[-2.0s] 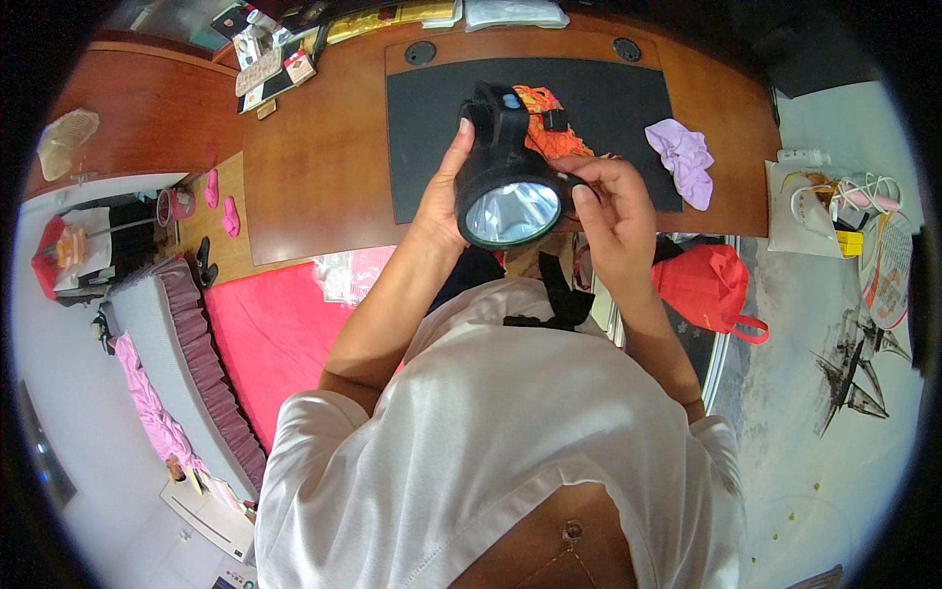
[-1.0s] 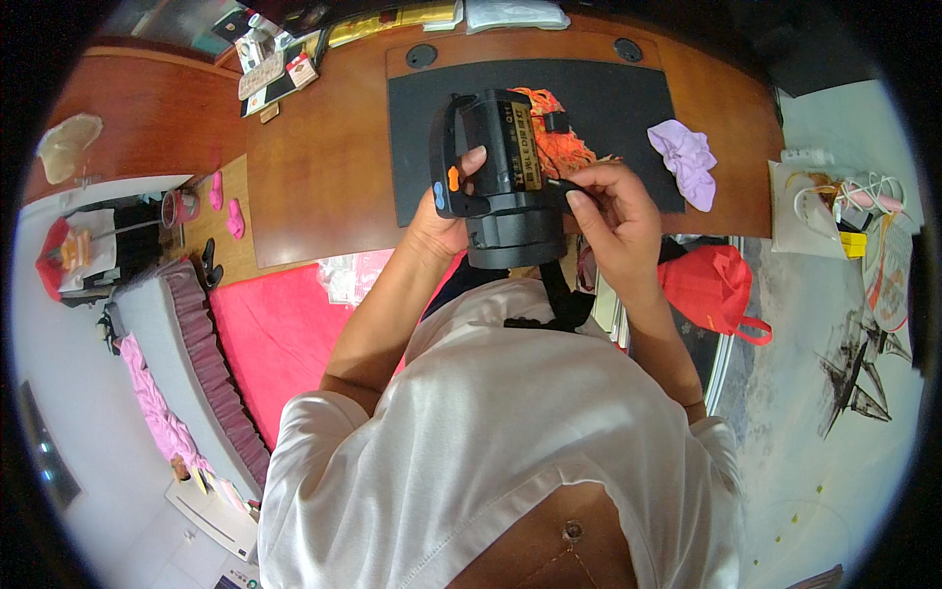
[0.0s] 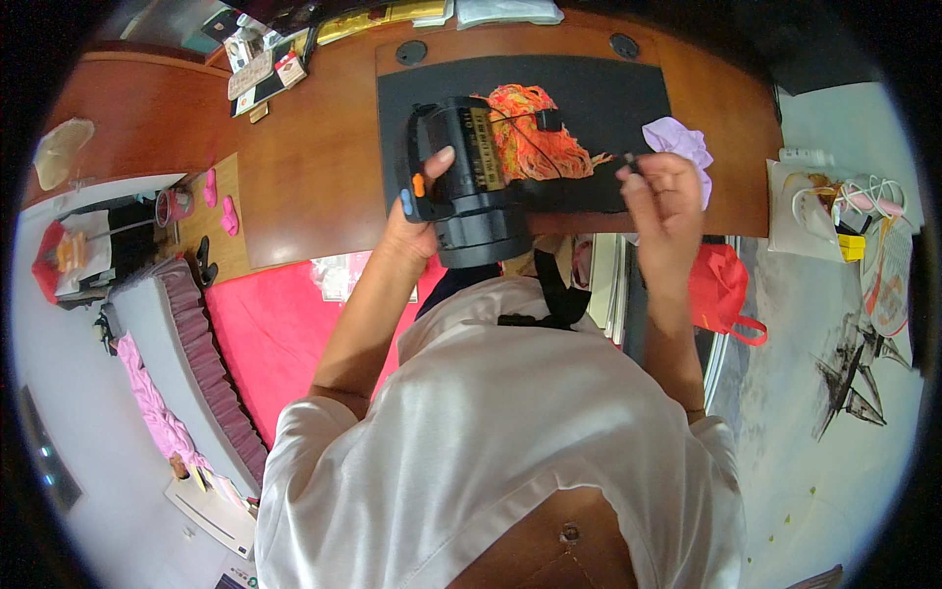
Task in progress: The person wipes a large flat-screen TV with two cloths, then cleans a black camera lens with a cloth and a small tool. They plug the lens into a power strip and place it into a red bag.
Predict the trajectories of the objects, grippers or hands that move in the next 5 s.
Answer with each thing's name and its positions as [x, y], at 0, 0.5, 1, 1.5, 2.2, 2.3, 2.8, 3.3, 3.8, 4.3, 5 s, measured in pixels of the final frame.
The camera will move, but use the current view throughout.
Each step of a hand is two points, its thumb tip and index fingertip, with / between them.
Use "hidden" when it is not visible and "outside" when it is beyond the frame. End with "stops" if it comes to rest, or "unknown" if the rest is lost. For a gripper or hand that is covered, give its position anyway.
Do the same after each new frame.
black handheld flashlight: [468, 181] [456, 182] [474, 198] [481, 206] [467, 205] [463, 206] [473, 202] [485, 195] [487, 206] [480, 207] [482, 194]
black charger with cable: [549, 119] [545, 120] [540, 120] [534, 123] [519, 130] [515, 132] [523, 129] [499, 238] [486, 208] [487, 209] [533, 126]
left hand: [449, 150]/[482, 140] [431, 145]/[482, 138] [440, 140]/[510, 147] [466, 157]/[513, 153] [463, 163]/[500, 173] [464, 163]/[496, 176] [481, 165]/[499, 172] [492, 155]/[519, 160] [491, 171]/[510, 167] [487, 166]/[498, 180] [485, 158]/[504, 159]
right hand: [629, 178]/[641, 158] [662, 180]/[658, 155] [566, 187]/[562, 166] [531, 190]/[535, 171] [469, 235]/[469, 211] [461, 237]/[457, 212] [475, 234]/[467, 221] [481, 244]/[479, 227] [488, 215]/[477, 167] [487, 226]/[485, 198] [482, 247]/[492, 234]

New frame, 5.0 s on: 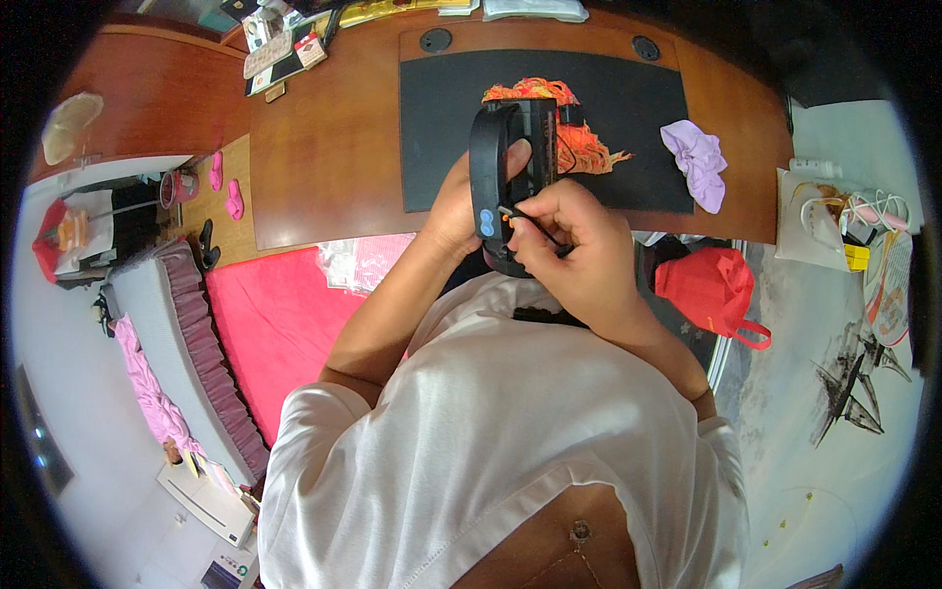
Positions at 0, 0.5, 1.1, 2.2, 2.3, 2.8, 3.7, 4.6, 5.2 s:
black handheld flashlight: [511, 180] [510, 182] [511, 188] [472, 158] [496, 165] [593, 243] [683, 348] [690, 325] [680, 329]
black charger with cable: [571, 115] [571, 116] [573, 117] [621, 126] [655, 167] [725, 322] [710, 334] [721, 312] [721, 302]
left hand: [518, 143]/[533, 148] [523, 152]/[527, 148] [532, 167]/[523, 143] [467, 115]/[485, 124] [497, 121]/[509, 129] [608, 209]/[602, 201] [676, 362]/[690, 347] [688, 337]/[703, 312] [680, 341]/[686, 318]
right hand: [514, 230]/[524, 218] [525, 226]/[533, 212] [523, 224]/[531, 210] [621, 134]/[621, 109] [663, 178]/[659, 146] [721, 324]/[730, 307] [713, 334]/[704, 328] [712, 311]/[721, 315] [714, 306]/[723, 302]

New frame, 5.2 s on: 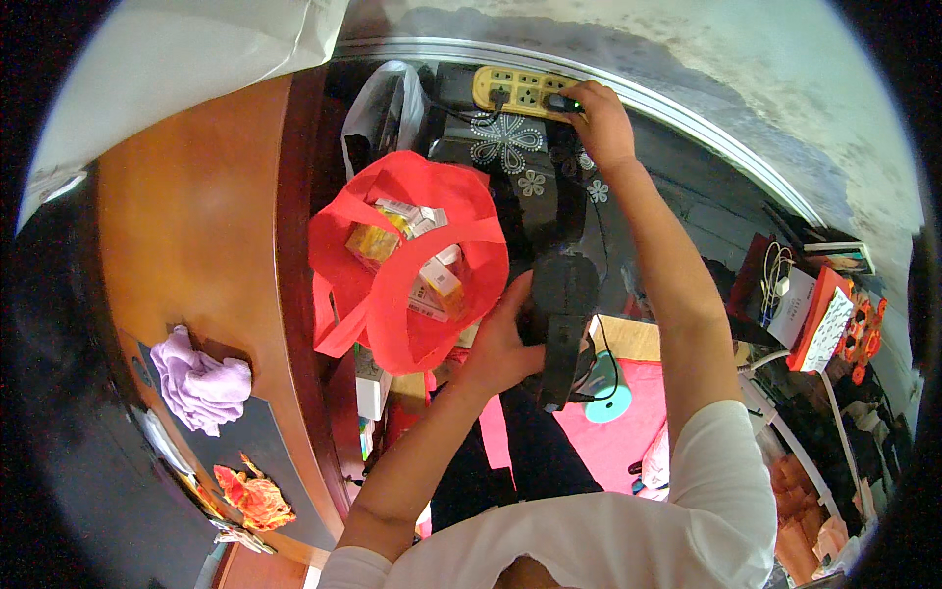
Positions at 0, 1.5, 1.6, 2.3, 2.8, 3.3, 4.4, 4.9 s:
black handheld flashlight: [561, 324] [565, 301] [566, 300] [568, 323] [572, 342] [561, 355] [544, 450] [545, 459]
black charger with cable: [561, 103] [562, 105] [562, 105] [558, 103] [559, 100] [580, 123] [606, 297] [567, 119]
left hand: [580, 351]/[552, 277] [584, 315]/[550, 258] [585, 313]/[549, 255] [576, 334]/[554, 269] [588, 350]/[557, 291] [564, 329]/[552, 309] [545, 412]/[567, 399] [557, 425]/[550, 382]
right hand: [570, 115]/[566, 91] [604, 119]/[580, 100] [605, 118]/[582, 101] [605, 115]/[578, 92] [606, 121]/[581, 94] [637, 314]/[635, 269] [624, 429]/[617, 409] [607, 454]/[611, 446]

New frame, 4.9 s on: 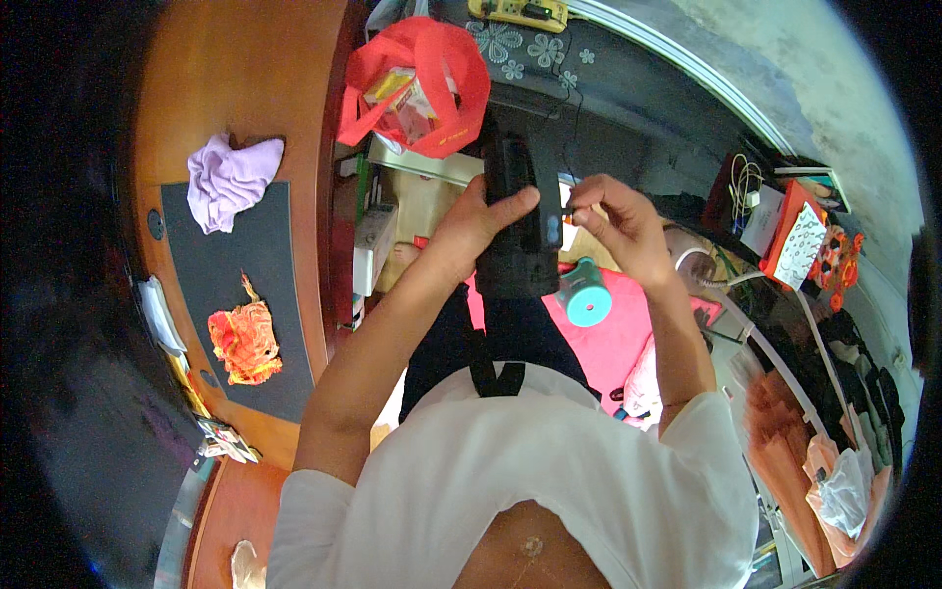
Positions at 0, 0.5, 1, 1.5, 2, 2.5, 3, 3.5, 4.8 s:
black handheld flashlight: [520, 221] [531, 200] [574, 191] [616, 89] [524, 43] [544, 55] [534, 52] stops
red tote bag: [417, 88] [417, 88] [417, 88] [417, 88] [417, 88] [417, 88] [415, 88] [496, 127] [402, 71]
left hand: [528, 190]/[522, 178] [543, 192]/[510, 161] [571, 211]/[538, 145] [548, 220]/[542, 185] [507, 203]/[508, 181] [453, 183]/[438, 172] [397, 122]/[387, 117] [485, 209]/[486, 164] [422, 206]/[384, 165]
right hand: [573, 217]/[576, 213] [569, 198]/[571, 180] [608, 191]/[622, 169] [654, 114]/[672, 104] [543, 59]/[558, 49] [559, 71]/[575, 58] [467, 90]/[490, 68] [554, 139]/[542, 132] [469, 134]/[474, 109]

